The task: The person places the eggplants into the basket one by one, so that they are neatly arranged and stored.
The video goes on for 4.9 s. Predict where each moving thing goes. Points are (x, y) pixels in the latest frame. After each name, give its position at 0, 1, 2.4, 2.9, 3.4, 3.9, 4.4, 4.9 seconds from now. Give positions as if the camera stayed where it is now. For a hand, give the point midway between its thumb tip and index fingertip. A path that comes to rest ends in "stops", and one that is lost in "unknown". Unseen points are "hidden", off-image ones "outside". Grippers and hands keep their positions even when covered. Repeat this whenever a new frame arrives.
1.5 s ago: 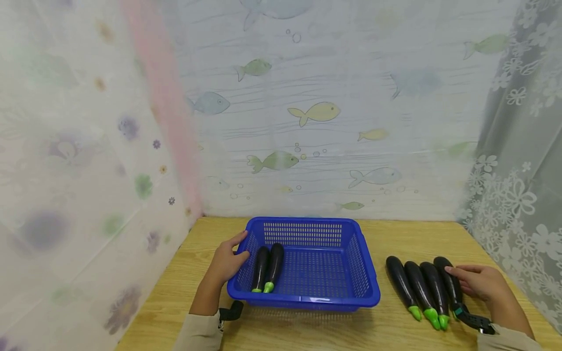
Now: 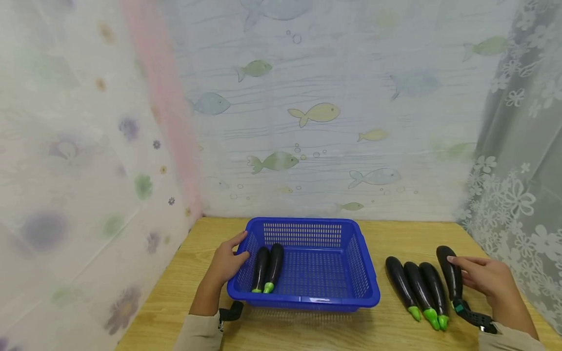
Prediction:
dark purple eggplant with green stem: (451, 272) (445, 261) (424, 241) (413, 237) (399, 236) (386, 236) (371, 236) (353, 238)
right hand: (453, 257) (448, 243) (426, 223) (414, 217) (399, 215) (384, 216) (369, 216) (350, 219)

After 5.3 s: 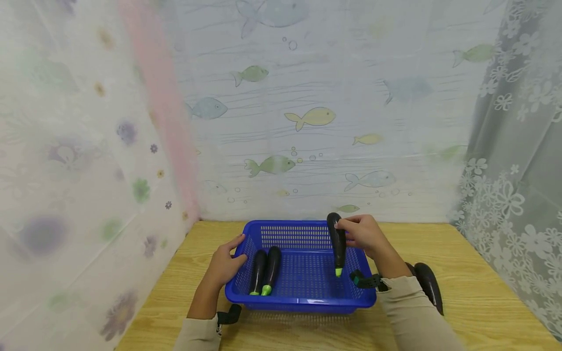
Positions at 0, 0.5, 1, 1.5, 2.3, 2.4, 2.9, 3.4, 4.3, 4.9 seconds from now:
dark purple eggplant with green stem: (337, 242) (322, 247) (311, 257) (303, 264) (289, 268) stops
right hand: (334, 223) (321, 229) (311, 239) (302, 247) (292, 255) (291, 254) (289, 254) (292, 248) (291, 240) (297, 232)

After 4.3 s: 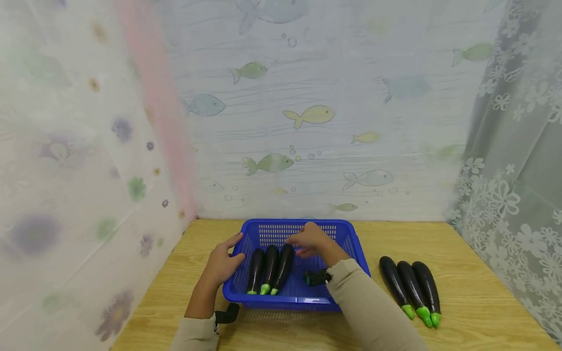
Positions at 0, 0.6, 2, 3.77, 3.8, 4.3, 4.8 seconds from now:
right hand: (289, 239) (295, 231) (353, 232) (430, 265) (430, 265) (425, 267) unknown

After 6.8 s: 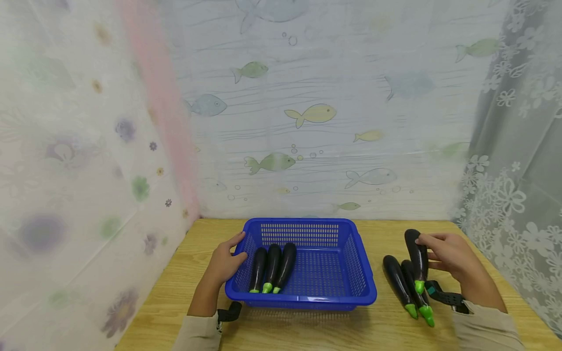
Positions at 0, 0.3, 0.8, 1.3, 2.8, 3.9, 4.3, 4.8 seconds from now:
dark purple eggplant with green stem: (418, 257) (410, 250) (396, 241) (378, 238) (334, 247) (321, 253) (318, 258) (310, 262)
right hand: (416, 237) (408, 229) (395, 221) (376, 218) (330, 231) (320, 238) (318, 241) (312, 247)

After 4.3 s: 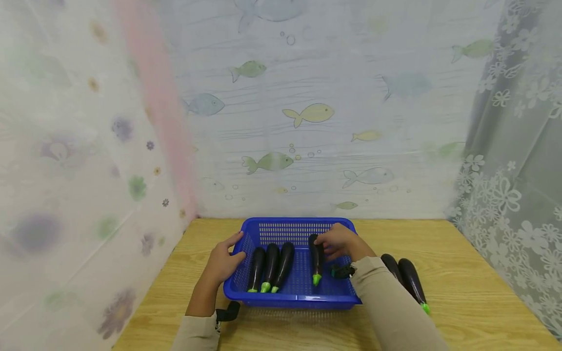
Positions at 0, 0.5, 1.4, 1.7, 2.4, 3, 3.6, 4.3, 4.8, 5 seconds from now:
dark purple eggplant with green stem: (316, 257) (309, 262) (299, 265) stops
right hand: (316, 240) (311, 247) (303, 249) (303, 249) (303, 247) (305, 240) (310, 234) (335, 226) (363, 231) (372, 235)

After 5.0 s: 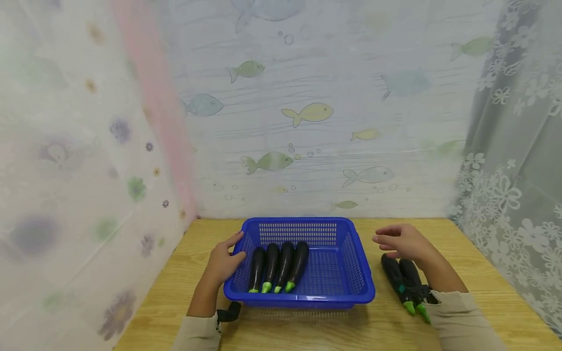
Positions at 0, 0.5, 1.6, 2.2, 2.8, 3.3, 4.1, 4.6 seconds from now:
dark purple eggplant with green stem: (414, 286) (414, 286) (414, 286) (414, 286) (415, 286) (416, 285) (418, 277) (414, 265)
right hand: (372, 235) (399, 243) (422, 260) (416, 265) (410, 267) (411, 267) (419, 257) (416, 246)

